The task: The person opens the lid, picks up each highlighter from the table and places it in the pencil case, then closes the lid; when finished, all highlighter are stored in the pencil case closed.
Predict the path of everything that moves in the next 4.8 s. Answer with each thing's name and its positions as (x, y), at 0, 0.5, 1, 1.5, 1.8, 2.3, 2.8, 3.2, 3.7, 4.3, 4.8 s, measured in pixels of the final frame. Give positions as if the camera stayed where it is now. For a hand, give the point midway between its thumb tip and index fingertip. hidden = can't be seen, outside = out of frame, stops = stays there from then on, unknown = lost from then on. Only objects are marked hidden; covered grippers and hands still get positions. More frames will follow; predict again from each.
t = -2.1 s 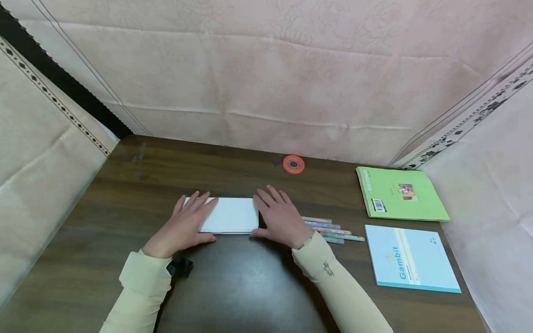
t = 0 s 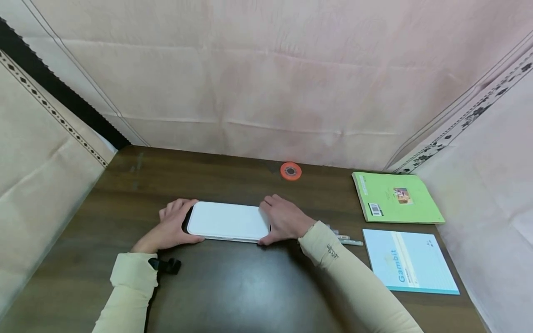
peach highlighter: (311, 224) (311, 224) (311, 224) (311, 224) (311, 224) (311, 224) (309, 225) (309, 225) (292, 214) (247, 215) (246, 214)
right hand: (257, 226) (258, 223) (270, 195) (271, 192) (291, 195) (324, 219) (324, 225) (324, 223) (309, 216) (264, 217) (263, 215)

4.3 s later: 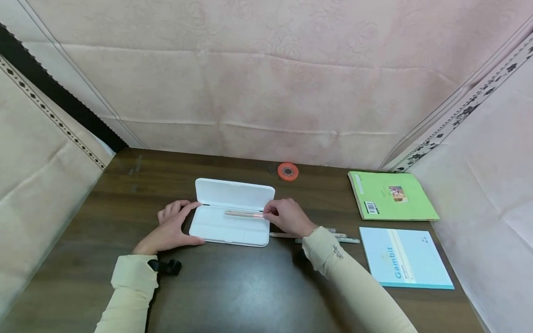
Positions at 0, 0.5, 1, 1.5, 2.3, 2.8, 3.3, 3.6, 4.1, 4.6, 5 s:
blue highlighter: (328, 229) (328, 229) (328, 229) (328, 229) (313, 224) (301, 217) (261, 215) (247, 216) (245, 218) (240, 223) (240, 223)
right hand: (262, 216) (261, 214) (287, 207) (324, 225) (325, 226) (315, 219) (276, 216) (262, 218) (259, 219) (270, 216) (307, 214)

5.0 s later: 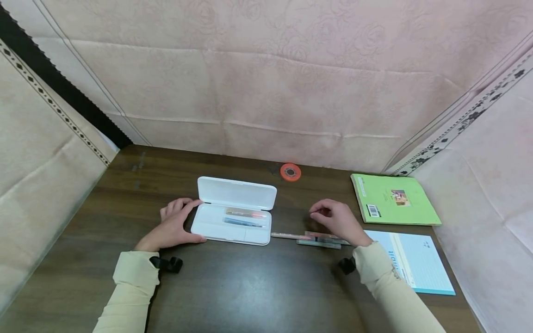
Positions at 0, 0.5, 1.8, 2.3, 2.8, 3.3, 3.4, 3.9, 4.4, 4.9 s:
pink highlighter: (324, 235) (326, 235) (303, 219) (260, 220) (242, 217) stops
right hand: (309, 215) (325, 233) (300, 220) (257, 221) (240, 219) (240, 219) (241, 219) (281, 212) (337, 227) (343, 241)

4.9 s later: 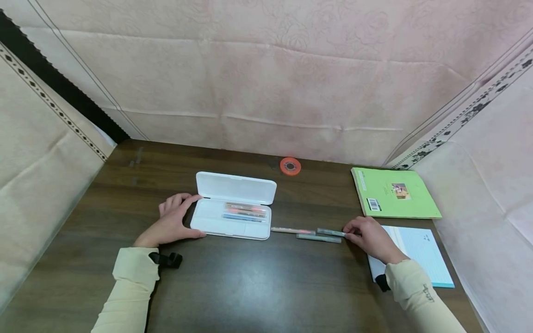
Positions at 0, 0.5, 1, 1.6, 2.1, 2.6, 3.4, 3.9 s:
pale teal highlighter: (337, 233) (334, 229) (308, 217) (248, 214) stops
right hand: (344, 236) (340, 232) (314, 219) (262, 215) (247, 214) (251, 212) (311, 219) (329, 238)

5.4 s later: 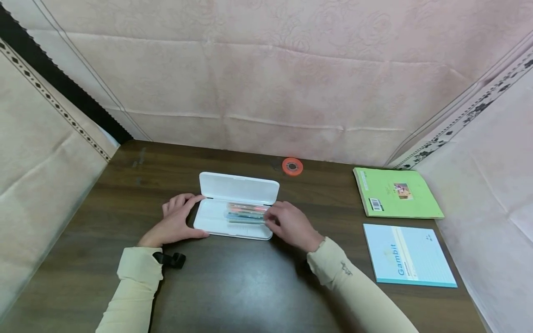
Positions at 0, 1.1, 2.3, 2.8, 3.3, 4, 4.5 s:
pale green highlighter: (249, 221) (219, 228) stops
peach highlighter: (296, 230) (296, 230) (295, 231) (295, 231) (295, 226) (248, 221) (221, 222)
right hand: (263, 223) (230, 220) (308, 230) (308, 233) (308, 229) (262, 222) (233, 223)

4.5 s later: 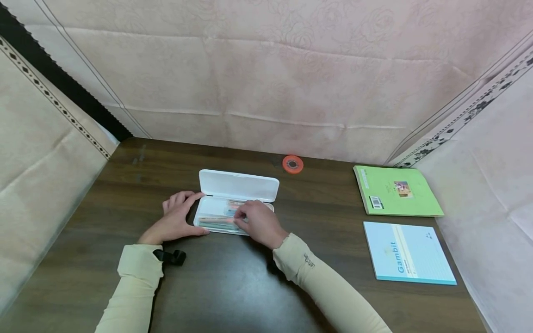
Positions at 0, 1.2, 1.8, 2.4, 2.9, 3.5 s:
right hand: (234, 221) (278, 183) (275, 180) (273, 193) (270, 212) (266, 218)

